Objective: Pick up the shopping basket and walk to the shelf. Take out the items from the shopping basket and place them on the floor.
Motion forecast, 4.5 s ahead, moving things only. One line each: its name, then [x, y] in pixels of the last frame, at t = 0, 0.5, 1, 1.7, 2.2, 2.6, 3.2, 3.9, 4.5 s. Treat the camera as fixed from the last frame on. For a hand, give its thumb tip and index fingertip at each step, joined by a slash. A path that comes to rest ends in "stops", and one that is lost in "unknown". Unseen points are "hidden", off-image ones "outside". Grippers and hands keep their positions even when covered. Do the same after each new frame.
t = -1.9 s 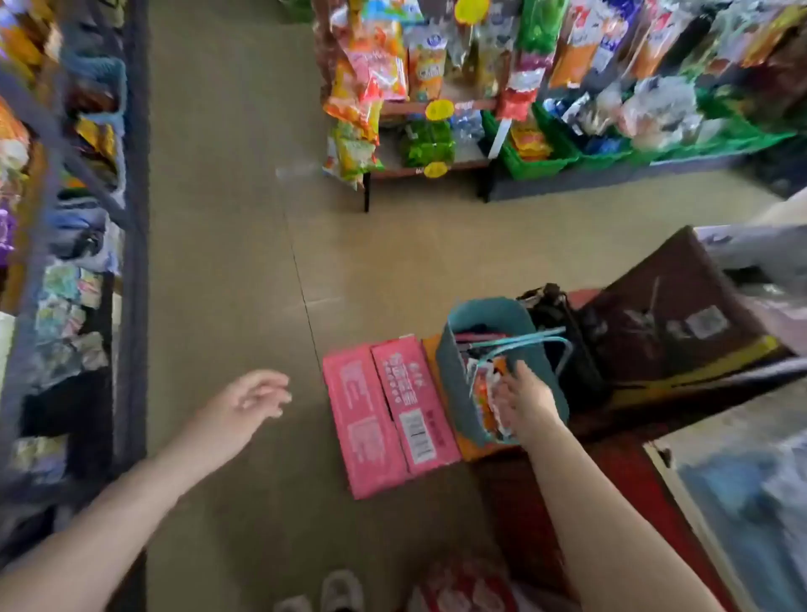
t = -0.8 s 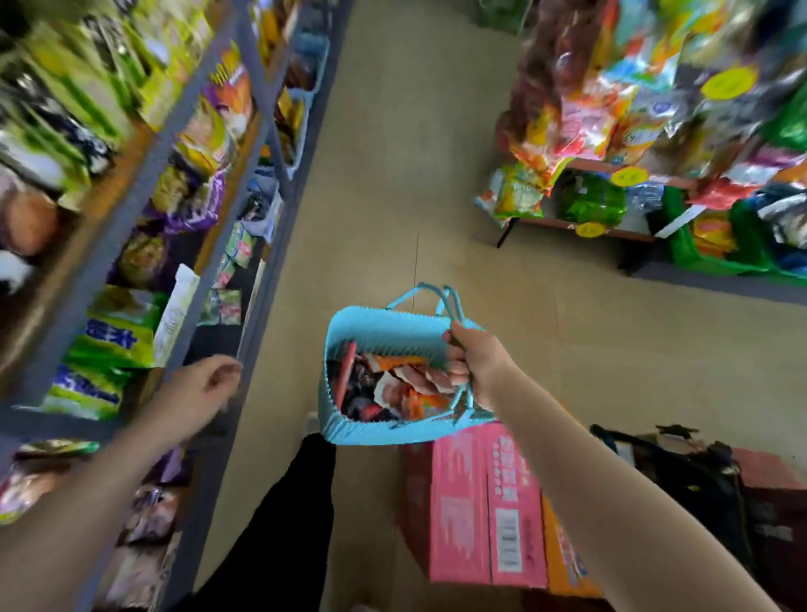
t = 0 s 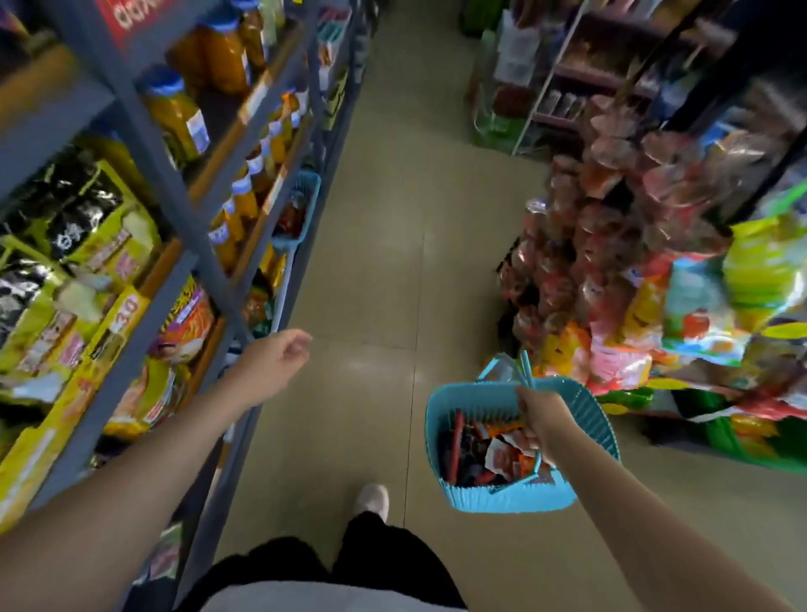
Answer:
teal plastic shopping basket: [517, 444] [437, 208] [474, 118] [454, 9] outside outside [379, 91] [369, 117] [369, 118]
left hand: [306, 351]/[316, 344] [316, 194]/[319, 194] [386, 65]/[388, 66] [385, 22]/[386, 25] outside [383, 1]/[379, 8] [372, 100]/[362, 107] [358, 128]/[352, 130] [377, 100]/[369, 96]
right hand: [514, 390]/[517, 406] [469, 177]/[474, 180] [483, 96]/[485, 95] outside outside outside [373, 80]/[380, 79] [367, 91]/[370, 95] [368, 107]/[366, 109]

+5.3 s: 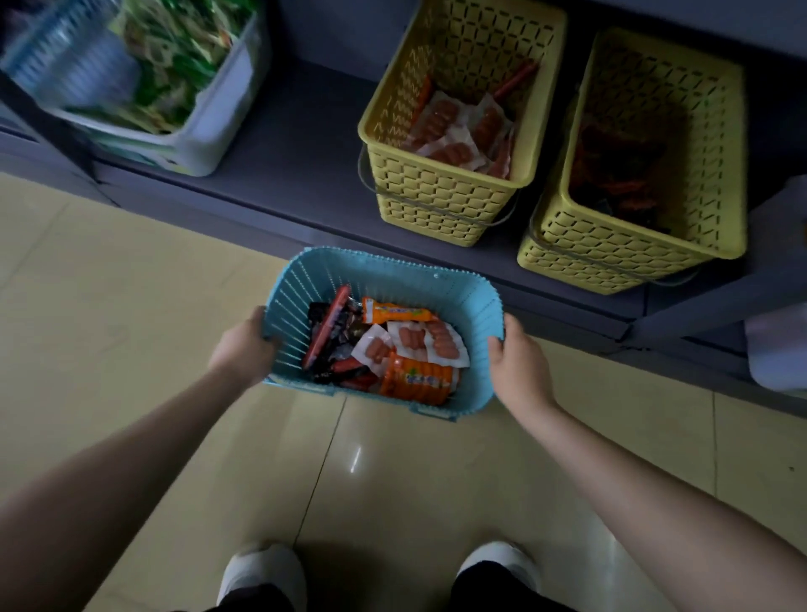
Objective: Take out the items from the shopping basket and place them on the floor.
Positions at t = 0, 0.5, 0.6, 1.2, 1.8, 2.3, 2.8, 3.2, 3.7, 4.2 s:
teal plastic shopping basket: [382, 332] [296, 317] stops
white packet of mini sausages: [375, 348] [375, 348] [375, 348] [292, 325] [411, 313] [522, 407] [508, 439] stops
bunch of orange and white snack packets: [410, 326] [314, 303] [319, 307] [342, 316] [522, 347] [557, 405] stops
orange sausage packet paired with a white packet: [419, 379] [419, 379] [419, 379] [419, 379] [419, 379] [419, 379] [419, 379] [419, 379] [345, 350] [269, 289]
orange sausage packet: hidden hidden hidden hidden hidden [347, 335] [347, 335] [347, 335] [347, 335] [333, 355]
left hand: [275, 339]/[272, 316] [229, 302]/[234, 284] [276, 309]/[281, 294] [287, 317]/[280, 317] [405, 294]/[398, 288] [539, 388]/[534, 390] [498, 373]/[501, 359] [329, 325]/[327, 317] [314, 342]/[304, 318] [224, 300]/[219, 311]
right hand: [493, 335]/[502, 316] [321, 306]/[320, 290] [312, 319]/[325, 299] [347, 339]/[362, 305] [535, 329]/[540, 328] [551, 405]/[590, 391] [549, 365]/[532, 360] [423, 323]/[405, 330] [366, 311]/[354, 315] [348, 345]/[344, 325]

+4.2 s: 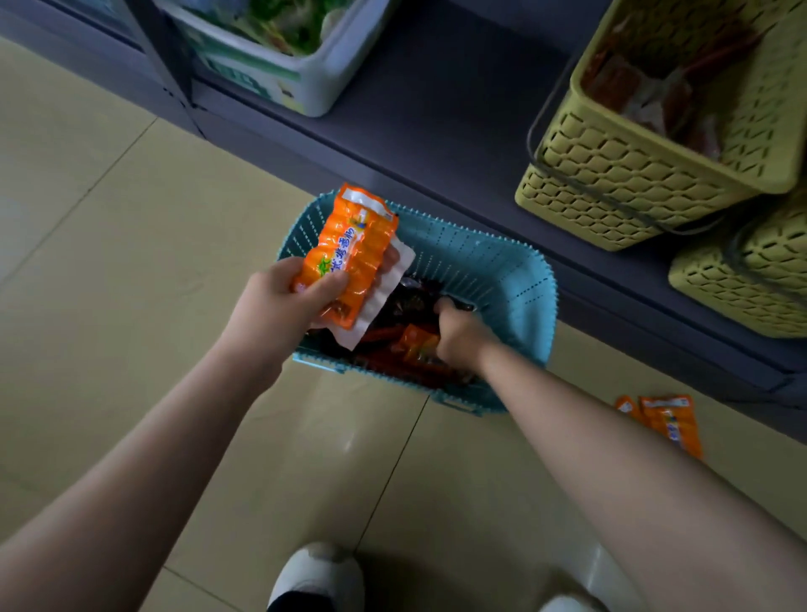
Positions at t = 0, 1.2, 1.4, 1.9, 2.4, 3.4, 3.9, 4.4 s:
orange sausage packet paired with a white packet: [356, 259] [662, 416] [632, 412] [606, 375] stops
orange sausage packet: [420, 346] [682, 445] [676, 432] stops
pair of red sausage sticks: hidden [517, 369] [517, 369] [517, 369] [376, 336] [420, 285] [519, 353] [502, 388]
red sausage stick: hidden [459, 373] [459, 373] hidden hidden [377, 367] [386, 378] [391, 347]
left hand: [347, 270]/[339, 283] [657, 427]/[659, 427] [622, 438]/[618, 426] [530, 405]/[483, 353] [353, 363]/[327, 354] [354, 362]/[359, 356] [390, 377]/[370, 370] [399, 357]/[381, 356]
right hand: [444, 340]/[438, 315] [719, 461]/[733, 442] [735, 434]/[744, 415] [570, 342]/[551, 334] [406, 350]/[391, 322] [388, 245]/[385, 244] [495, 295]/[489, 295] [487, 346]/[488, 348]

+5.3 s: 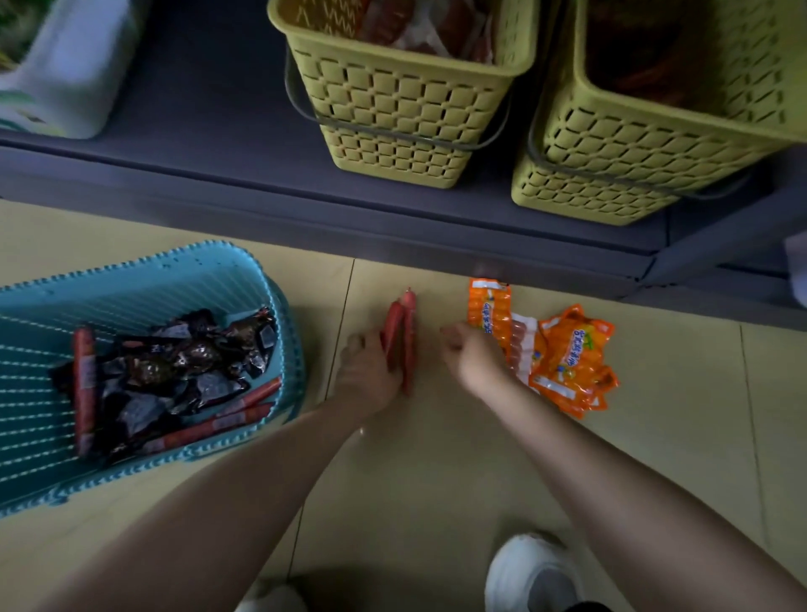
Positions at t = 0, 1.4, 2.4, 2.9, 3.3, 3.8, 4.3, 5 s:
red sausage stick with label: [84, 391] [84, 360] [95, 326] [334, 294] [434, 333] [434, 346] [390, 349] [390, 349]
pair of red sausage sticks: [214, 423] [214, 423] [164, 348] [353, 286] [441, 331] [447, 339] [399, 353] [399, 353]
handful of dark snack packets: [208, 350] [208, 350] [208, 350] [208, 350] [208, 350] [208, 350] [208, 350] [191, 335]
handful of dark snack packets: [139, 372] [139, 372] [139, 372] [139, 372] [139, 372] [139, 372] [139, 372] [101, 376]
left hand: [398, 367]/[379, 332] [91, 395]/[58, 374] [117, 304]/[107, 310] [340, 258]/[373, 269] [285, 370]/[294, 342] [244, 376]/[255, 366] [161, 353]/[165, 302] [89, 373]/[115, 357]
right hand: [441, 342]/[440, 329] [227, 338]/[232, 357] [170, 367]/[197, 361] [314, 295]/[328, 288] [424, 361]/[438, 323] [422, 351]/[457, 335] [207, 245]/[204, 244] [193, 372]/[162, 313]

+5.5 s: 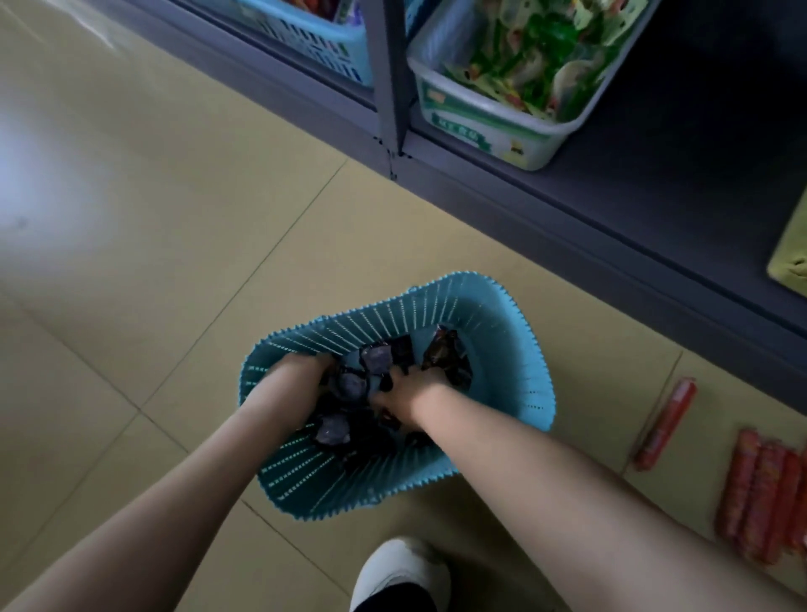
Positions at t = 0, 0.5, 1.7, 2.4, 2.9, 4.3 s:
red sausage stick: [664, 424] [664, 424] [696, 485] [722, 448] stops
handful of dark snack packets: [403, 397] [545, 318] [610, 330] stops
handful of dark snack packets: [328, 379] [401, 371] [700, 431] [617, 423] stops
handful of dark snack packets: hidden [428, 388] [428, 388] [428, 388] [421, 354] [513, 324]
dark snack packet: [446, 356] [446, 356] [446, 356] [446, 356] [453, 335] [641, 280]
left hand: [328, 382]/[336, 369] [404, 376]/[406, 352] [641, 408]/[637, 387] [558, 436]/[521, 425] [421, 389]/[441, 323] [505, 303]/[486, 313]
right hand: [397, 416]/[372, 394] [504, 324]/[515, 286] [705, 465]/[673, 444] [578, 367]/[537, 370] [481, 353]/[460, 322] [600, 285]/[617, 275]

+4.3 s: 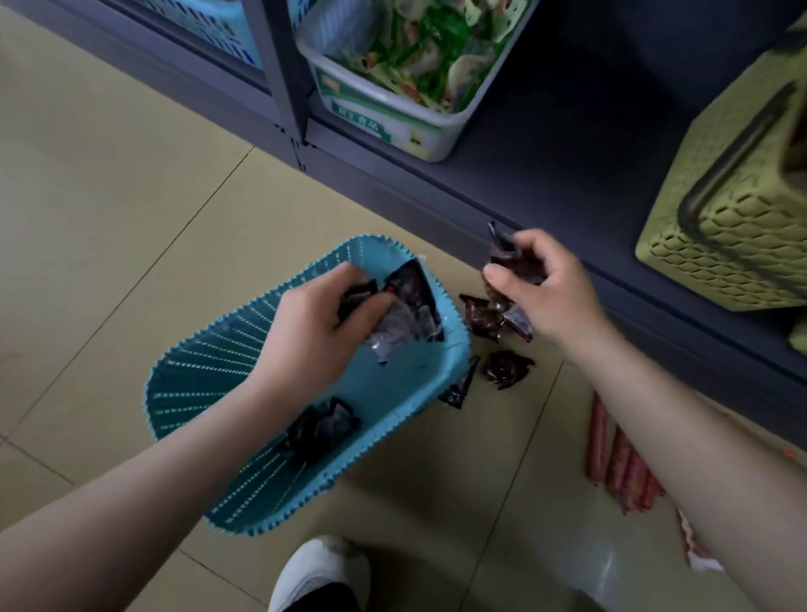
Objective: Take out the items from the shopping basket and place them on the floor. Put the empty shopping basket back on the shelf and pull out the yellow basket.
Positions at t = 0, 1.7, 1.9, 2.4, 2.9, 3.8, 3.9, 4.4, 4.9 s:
teal plastic shopping basket: [309, 382] [309, 382] [309, 382] [309, 382] [309, 382] [307, 391] [304, 389] [467, 270] [667, 164]
handful of dark snack packets: [393, 312] [519, 356] stops
dark snack packet: [512, 262] [490, 322] stops
handful of dark snack packets: [319, 429] [325, 391] [285, 381] [333, 292] [447, 318] hidden hidden hidden [453, 330]
left hand: [385, 291]/[366, 302] [324, 377]/[317, 377] [273, 371]/[296, 335] [363, 332]/[327, 279] [480, 336]/[473, 315] [342, 346]/[335, 283] [297, 340]/[288, 259] [340, 233]/[342, 210] [517, 140]/[458, 107]
right hand: [477, 270]/[492, 259] [338, 364]/[343, 349] [267, 357]/[269, 337] [341, 259]/[297, 278] [544, 276]/[541, 289] [415, 347]/[425, 326] [444, 336]/[433, 331] [632, 185]/[664, 148] [682, 240]/[672, 216]

